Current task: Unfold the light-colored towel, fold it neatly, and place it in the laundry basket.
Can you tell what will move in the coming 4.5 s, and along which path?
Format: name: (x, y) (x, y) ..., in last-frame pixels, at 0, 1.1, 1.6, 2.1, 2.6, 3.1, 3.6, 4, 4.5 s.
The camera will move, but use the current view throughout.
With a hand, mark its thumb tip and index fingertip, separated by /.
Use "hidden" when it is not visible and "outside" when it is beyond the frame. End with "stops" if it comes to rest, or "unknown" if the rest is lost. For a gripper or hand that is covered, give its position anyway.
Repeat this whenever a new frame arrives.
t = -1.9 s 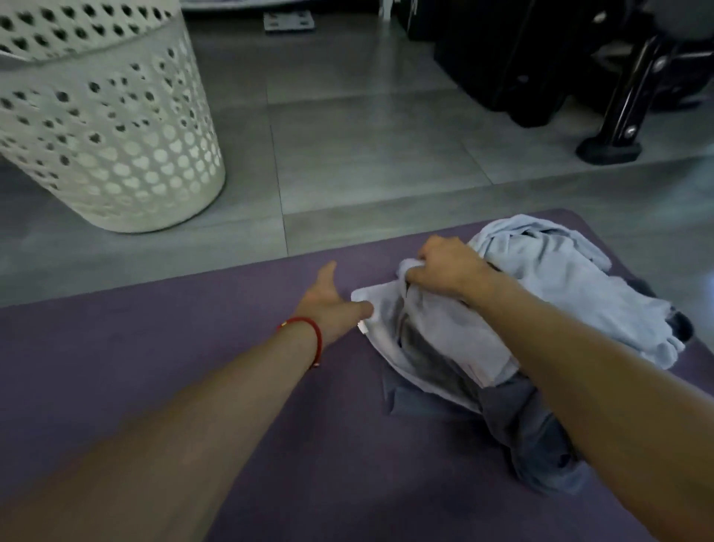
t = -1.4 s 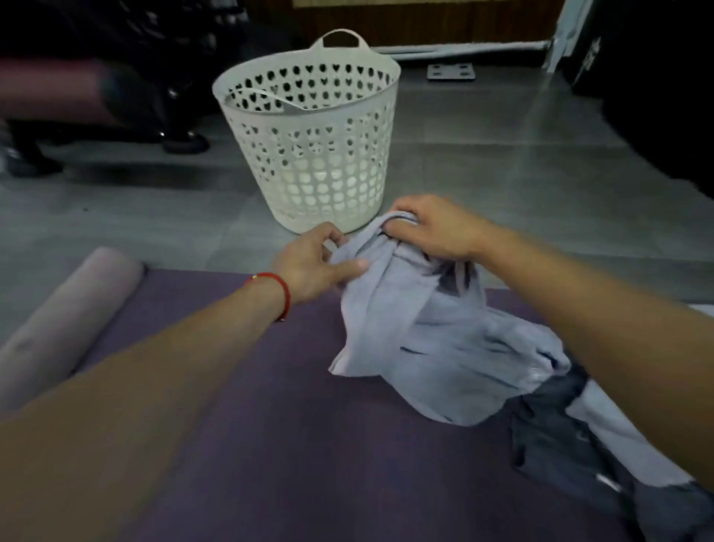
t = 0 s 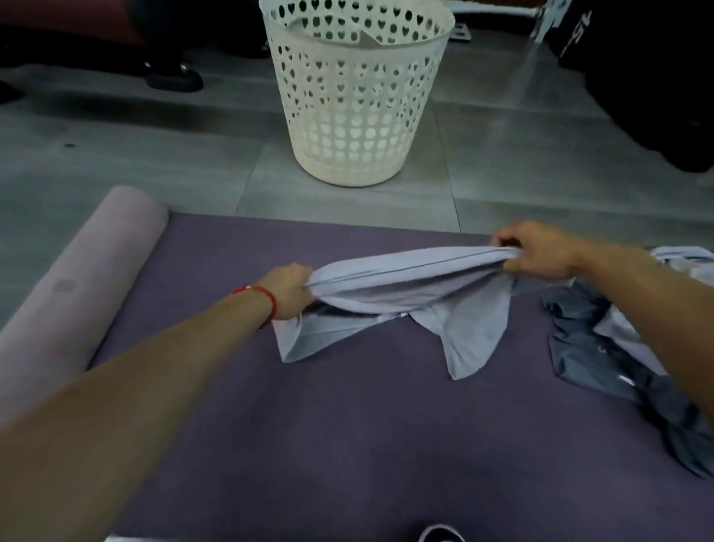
light gray towel: (413, 288) (400, 201) (344, 317) (367, 325) (407, 351) (405, 360) (369, 317) (357, 325) (364, 348)
left hand: (310, 289)/(309, 289) (223, 235)/(242, 221) (209, 418)/(227, 394) (370, 326)/(375, 307) (487, 265)/(473, 265) (481, 250)/(488, 236) (451, 443)/(462, 402) (470, 453)/(483, 415) (194, 356)/(183, 328)
right hand: (504, 269)/(495, 262) (552, 262)/(534, 243) (559, 438)/(521, 404) (519, 305)/(521, 307) (507, 273)/(504, 271) (526, 270)/(531, 276) (533, 403)/(544, 409) (547, 423)/(569, 401) (331, 326)/(322, 312)

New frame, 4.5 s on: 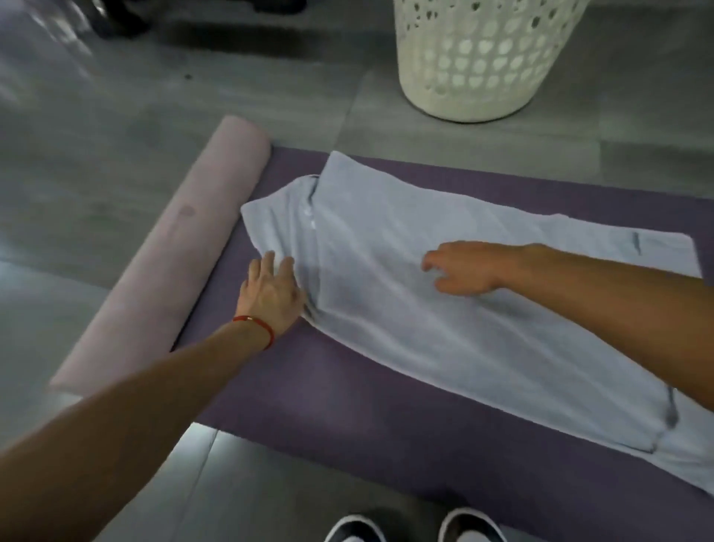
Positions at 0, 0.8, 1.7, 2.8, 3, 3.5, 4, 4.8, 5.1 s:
light gray towel: (469, 313) (421, 300) (368, 288) (344, 290) (335, 283) (318, 277) (334, 287) (504, 297) (550, 329)
purple yoga mat: (390, 419) (390, 419) (390, 419) (267, 381) (267, 374) (269, 387) (322, 269) stops
left hand: (297, 292)/(288, 264) (276, 220)/(263, 198) (162, 254)/(155, 259) (119, 243)/(128, 231) (91, 259)/(73, 234) (165, 277)/(137, 263) (194, 270)/(186, 271) (419, 307)/(416, 315) (506, 286)/(520, 269)
right hand: (436, 283)/(426, 267) (334, 189)/(344, 185) (293, 201)/(294, 176) (248, 256)/(230, 236) (236, 267)/(215, 245) (216, 271)/(210, 242) (229, 252)/(217, 231) (396, 272)/(394, 284) (553, 388)/(553, 384)

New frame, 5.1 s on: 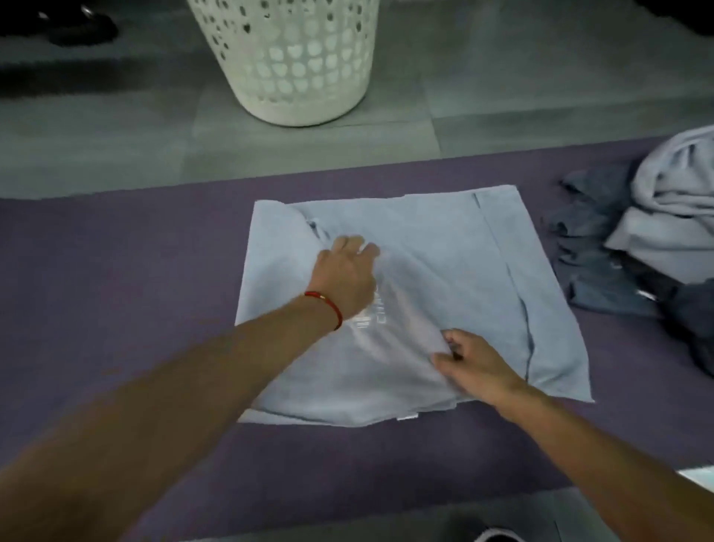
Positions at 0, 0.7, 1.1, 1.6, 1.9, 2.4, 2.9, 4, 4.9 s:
light gray towel: (413, 302) (418, 296) (440, 306) (447, 301) (446, 311) (439, 293) (426, 295) (414, 254) (310, 222)
left hand: (363, 275)/(373, 254) (338, 240)/(329, 233) (470, 192)/(493, 181) (489, 169)/(503, 163) (492, 173)/(504, 177) (416, 247)/(432, 231) (312, 414)/(321, 387) (179, 257)/(189, 248) (127, 282)/(135, 289)
right hand: (431, 356)/(431, 351) (470, 331)/(477, 334) (569, 347)/(574, 346) (588, 336)/(591, 340) (585, 347)/(585, 355) (559, 351)/(579, 356) (559, 353)/(586, 357) (660, 155)/(635, 178) (483, 221)/(486, 213)

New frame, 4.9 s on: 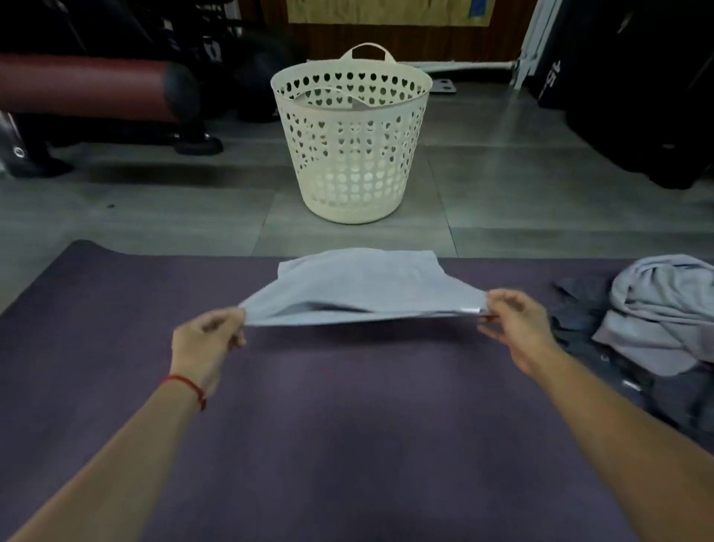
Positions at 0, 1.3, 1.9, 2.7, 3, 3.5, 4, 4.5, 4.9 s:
light gray towel: (368, 288) (367, 318) (360, 322) (366, 331) (366, 385) (361, 377) (330, 379) (328, 388) (323, 383)
left hand: (242, 312)/(243, 319) (261, 287)/(263, 293) (270, 287)/(266, 304) (259, 356)/(255, 356) (255, 431)/(244, 423) (434, 403)/(439, 362) (353, 408)/(363, 394) (338, 406)/(341, 366) (343, 420)/(344, 398)
right hand: (489, 303)/(491, 297) (457, 286)/(460, 294) (435, 286)/(451, 289) (461, 343)/(470, 346) (472, 405)/(482, 411) (472, 382)/(477, 386) (386, 361)/(390, 347) (384, 391)/(377, 377) (387, 369)/(397, 382)

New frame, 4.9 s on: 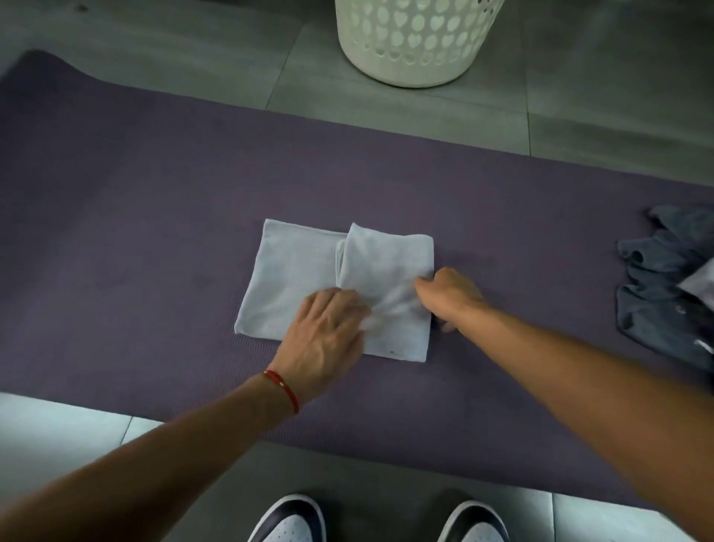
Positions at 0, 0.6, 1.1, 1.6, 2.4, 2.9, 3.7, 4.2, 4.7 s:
light gray towel: (340, 285) (344, 302) (312, 290) (310, 295) (394, 156) hidden outside outside outside
left hand: (360, 331)/(363, 306) (326, 362)/(344, 332) (277, 322)/(275, 321) (265, 301)/(269, 314) (348, 115)/(331, 130) unknown
right hand: (420, 282)/(428, 298) (437, 299)/(446, 294) (386, 219)/(372, 244) (364, 294)/(375, 290) (446, 179)/(439, 178) unknown

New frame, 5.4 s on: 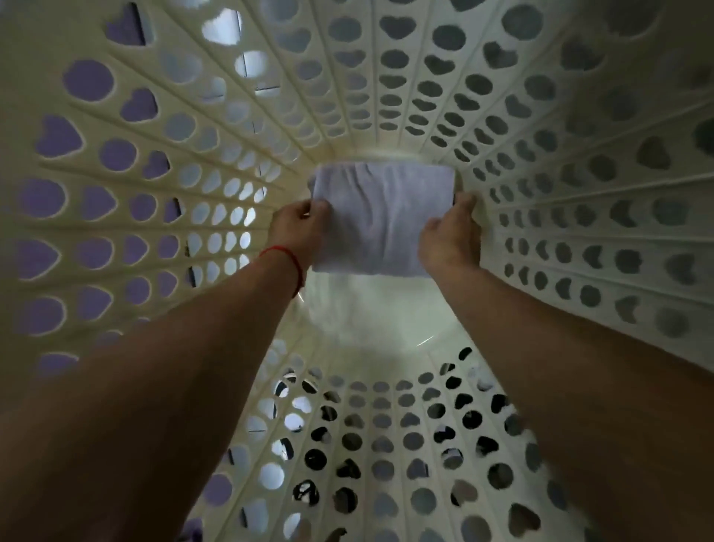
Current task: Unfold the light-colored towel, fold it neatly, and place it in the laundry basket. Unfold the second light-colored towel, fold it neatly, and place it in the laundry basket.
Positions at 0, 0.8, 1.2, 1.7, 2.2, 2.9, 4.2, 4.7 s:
light gray towel: (382, 218) (373, 213) (17, 351) hidden hidden hidden hidden hidden
left hand: (323, 203)/(333, 219) (329, 231)/(332, 177) outside unknown
right hand: (436, 218)/(460, 197) (407, 243)/(401, 175) outside/(132, 325) unknown

